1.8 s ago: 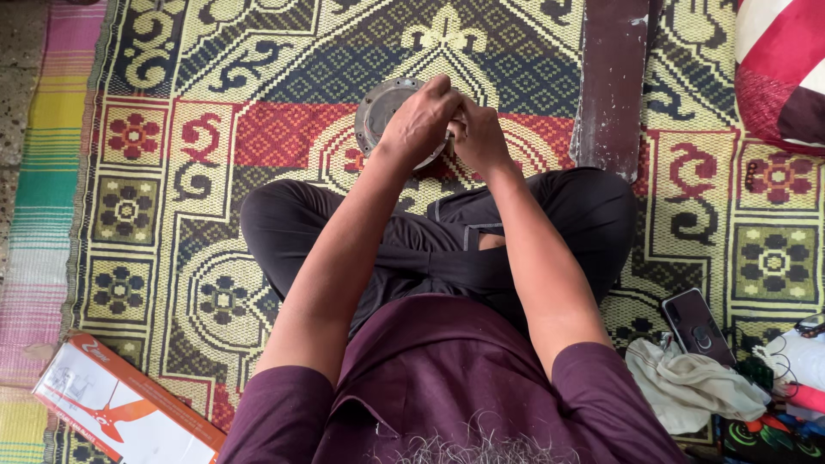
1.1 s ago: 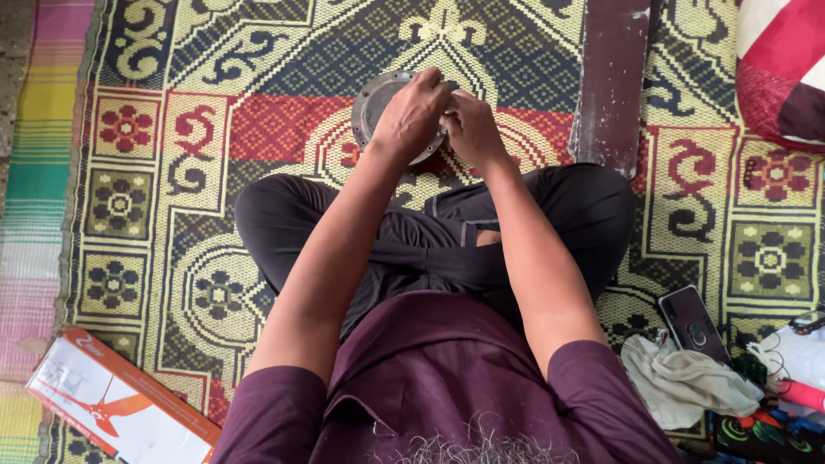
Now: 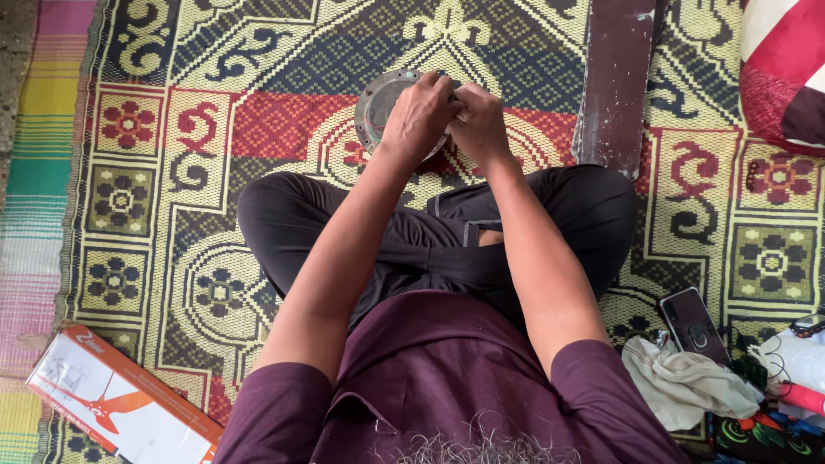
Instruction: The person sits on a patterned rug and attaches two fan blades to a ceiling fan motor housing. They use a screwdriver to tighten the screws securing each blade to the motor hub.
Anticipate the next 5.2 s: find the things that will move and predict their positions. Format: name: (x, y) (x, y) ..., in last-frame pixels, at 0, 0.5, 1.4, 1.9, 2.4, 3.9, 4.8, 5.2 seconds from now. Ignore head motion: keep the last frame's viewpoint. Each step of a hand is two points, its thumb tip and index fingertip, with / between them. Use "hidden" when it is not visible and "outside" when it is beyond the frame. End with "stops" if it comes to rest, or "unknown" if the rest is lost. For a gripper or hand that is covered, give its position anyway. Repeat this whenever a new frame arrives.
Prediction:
blue-handled screwdriver: hidden hidden hidden hidden (404, 107) (366, 127) (371, 130) (376, 133)
left hand: (383, 53)/(400, 48) (365, 89)/(386, 63) (376, 53)/(403, 32) (390, 52)/(368, 41) (338, 86)/(334, 69) (349, 118)/(334, 107) (343, 118)/(334, 112) (354, 123)/(339, 114)
right hand: (475, 58)/(487, 36) (483, 65)/(485, 40) (474, 65)/(483, 42) (488, 58)/(493, 35) (464, 80)/(470, 60) (461, 85)/(474, 64) (460, 88)/(471, 71) (452, 93)/(463, 77)

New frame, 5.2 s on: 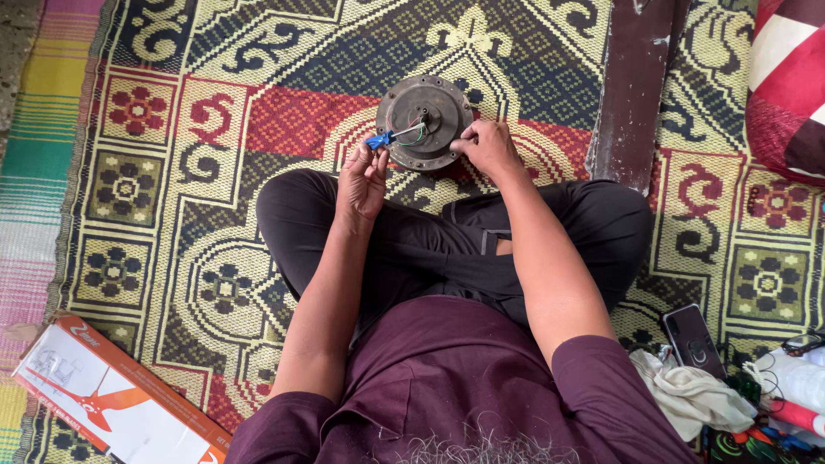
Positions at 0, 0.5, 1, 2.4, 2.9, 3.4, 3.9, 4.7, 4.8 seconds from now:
blue-handled screwdriver: (392, 135) (400, 140) (407, 142) (402, 145) (404, 147) (403, 151) (406, 148) (427, 110) (441, 112)
left hand: (370, 123)/(358, 114) (370, 127)/(360, 119) (381, 125)/(365, 115) (375, 127)/(360, 118) (367, 130)/(362, 122) (379, 130)/(361, 127) (361, 130)/(357, 127) (401, 120)/(397, 110) (445, 126)/(419, 110)
right hand: (470, 101)/(485, 87) (478, 104)/(495, 85) (483, 102)/(503, 89) (486, 96)/(506, 86) (495, 101)/(513, 82) (502, 95)/(510, 79) (483, 106)/(495, 90) (498, 107)/(517, 92) (498, 115)/(512, 101)

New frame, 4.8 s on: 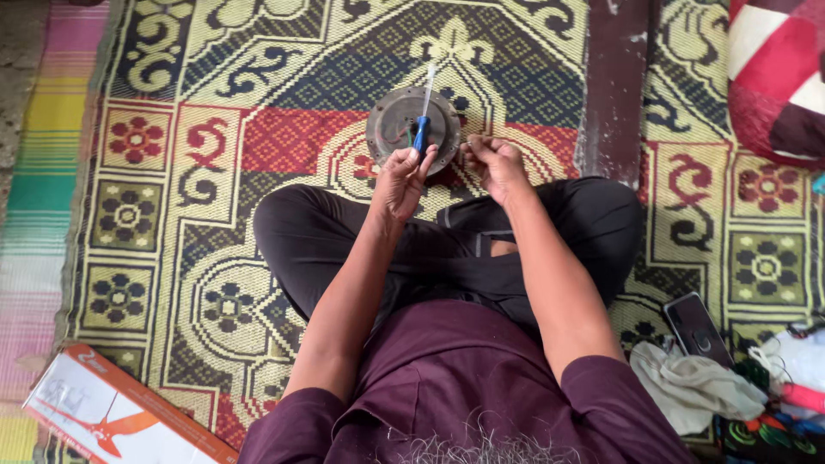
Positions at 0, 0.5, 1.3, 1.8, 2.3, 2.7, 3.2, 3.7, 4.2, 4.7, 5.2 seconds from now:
blue-handled screwdriver: (424, 116) (412, 135) (372, 158) (378, 180) (375, 177) (325, 159) (379, 177) (356, 164) (347, 155) (363, 169) (414, 182)
left hand: (429, 130)/(402, 116) (414, 133)/(412, 141) (359, 154)/(366, 155) (381, 159)/(381, 152) (414, 144)/(394, 137) (343, 126)/(341, 116) (408, 142)/(398, 134) (378, 132)/(383, 124) (365, 126)/(370, 118) (377, 139)/(386, 131) (413, 159)/(421, 160)
right hand: (481, 116)/(492, 101) (477, 128)/(496, 115) (522, 122)/(532, 109) (466, 108)/(486, 92) (474, 124)/(485, 120) (441, 155)/(445, 136) (491, 136)/(498, 121) (464, 145)/(486, 134) (460, 144)/(489, 133) (505, 128)/(516, 115) (629, 107)/(675, 94)

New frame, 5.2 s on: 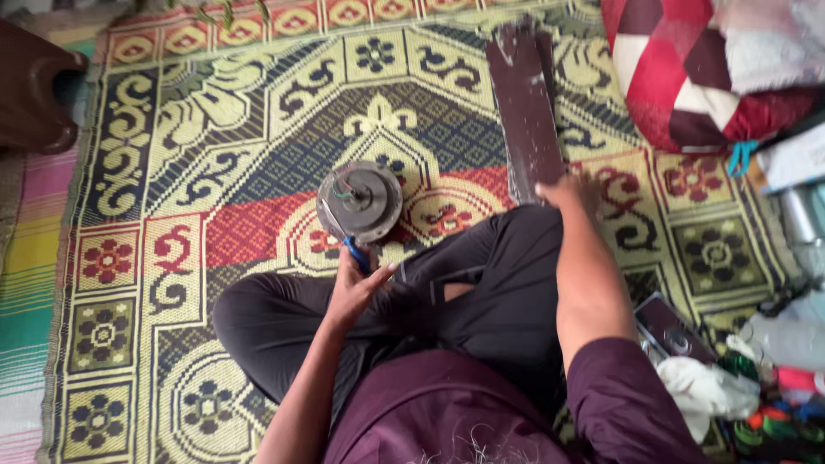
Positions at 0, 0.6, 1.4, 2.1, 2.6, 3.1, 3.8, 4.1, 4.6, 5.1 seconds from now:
blue-handled screwdriver: (349, 242) (349, 214) (351, 216) (263, 176) (301, 193) (308, 237) (313, 247) (339, 254) (342, 256) (377, 245)
brown paint-flecked fan blade: (525, 113) (525, 113) (533, 90) (434, 167) (491, 153) (574, 114) (535, 164) (544, 165) (540, 164) (525, 174)
left hand: (349, 222)/(348, 221) (388, 206)/(358, 192) (370, 196)/(350, 196) (261, 164)/(253, 154) (300, 186)/(301, 174) (304, 207)/(302, 206) (316, 206)/(311, 202) (350, 187)/(334, 184) (359, 189)/(340, 192) (366, 220)/(366, 210)
right hand: (536, 144)/(561, 127) (575, 143)/(587, 134) (552, 142)/(568, 121) (542, 184)/(558, 133) (437, 165)/(447, 143) (482, 130)/(492, 112) (480, 165)/(487, 155) (466, 179)/(480, 151) (465, 186)/(476, 158) (460, 186)/(472, 162)

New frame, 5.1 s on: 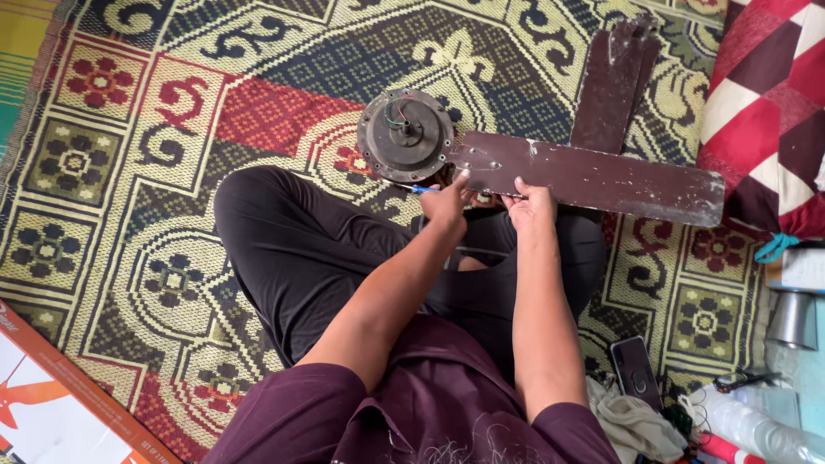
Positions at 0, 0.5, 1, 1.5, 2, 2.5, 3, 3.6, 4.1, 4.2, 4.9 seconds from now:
blue-handled screwdriver: (415, 189) (386, 186) (456, 158) (464, 192) (464, 190) (462, 183) (459, 190) (457, 198) stops
brown paint-flecked fan blade: (583, 177) (573, 182) (567, 185) (571, 191) (561, 194) (562, 190) (560, 198) (573, 199) stops
left hand: (411, 158)/(422, 150) (411, 160)/(393, 151) (420, 125)/(414, 120) (420, 133)/(421, 126) (428, 130)/(431, 124) (441, 130)/(424, 117) (433, 133)/(421, 125) (416, 141)/(410, 138) (426, 144)/(416, 134) (422, 143)/(417, 134) (425, 143)/(425, 135)
right hand: (503, 159)/(533, 142) (528, 162)/(560, 153) (512, 159)/(543, 150) (513, 162)/(540, 154) (534, 166)/(557, 161) (559, 128)/(586, 127) (526, 132)/(561, 121) (502, 144)/(547, 126) (506, 149)/(542, 133) stops

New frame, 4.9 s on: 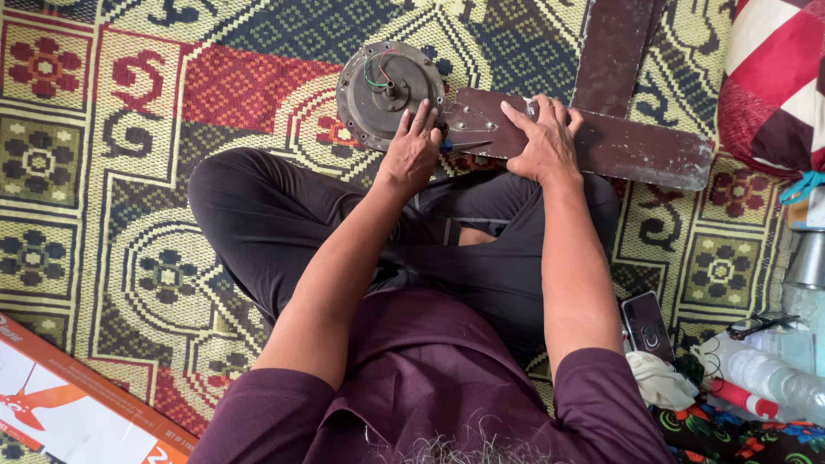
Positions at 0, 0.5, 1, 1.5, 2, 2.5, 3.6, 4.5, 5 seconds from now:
blue-handled screwdriver: (456, 147) (457, 150) (457, 150) (459, 149) (459, 150) (460, 150) (470, 164) stops
brown paint-flecked fan blade: (575, 138) (577, 139) (576, 140) (568, 145) (569, 141) (558, 146) (566, 158) stops
left hand: (410, 82)/(407, 74) (415, 85)/(405, 76) (415, 87)/(407, 76) (409, 87)/(406, 83) (419, 88)/(410, 79) (421, 89)/(405, 83) (423, 105)/(414, 101) (413, 106)/(423, 110) (401, 104)/(417, 106)
right hand: (504, 84)/(539, 65) (497, 88)/(536, 65) (506, 85)/(543, 68) (509, 87)/(545, 70) (530, 81)/(553, 65) (509, 94)/(545, 73) (526, 152)/(534, 139) (504, 165)/(508, 164) (503, 167)/(504, 157)

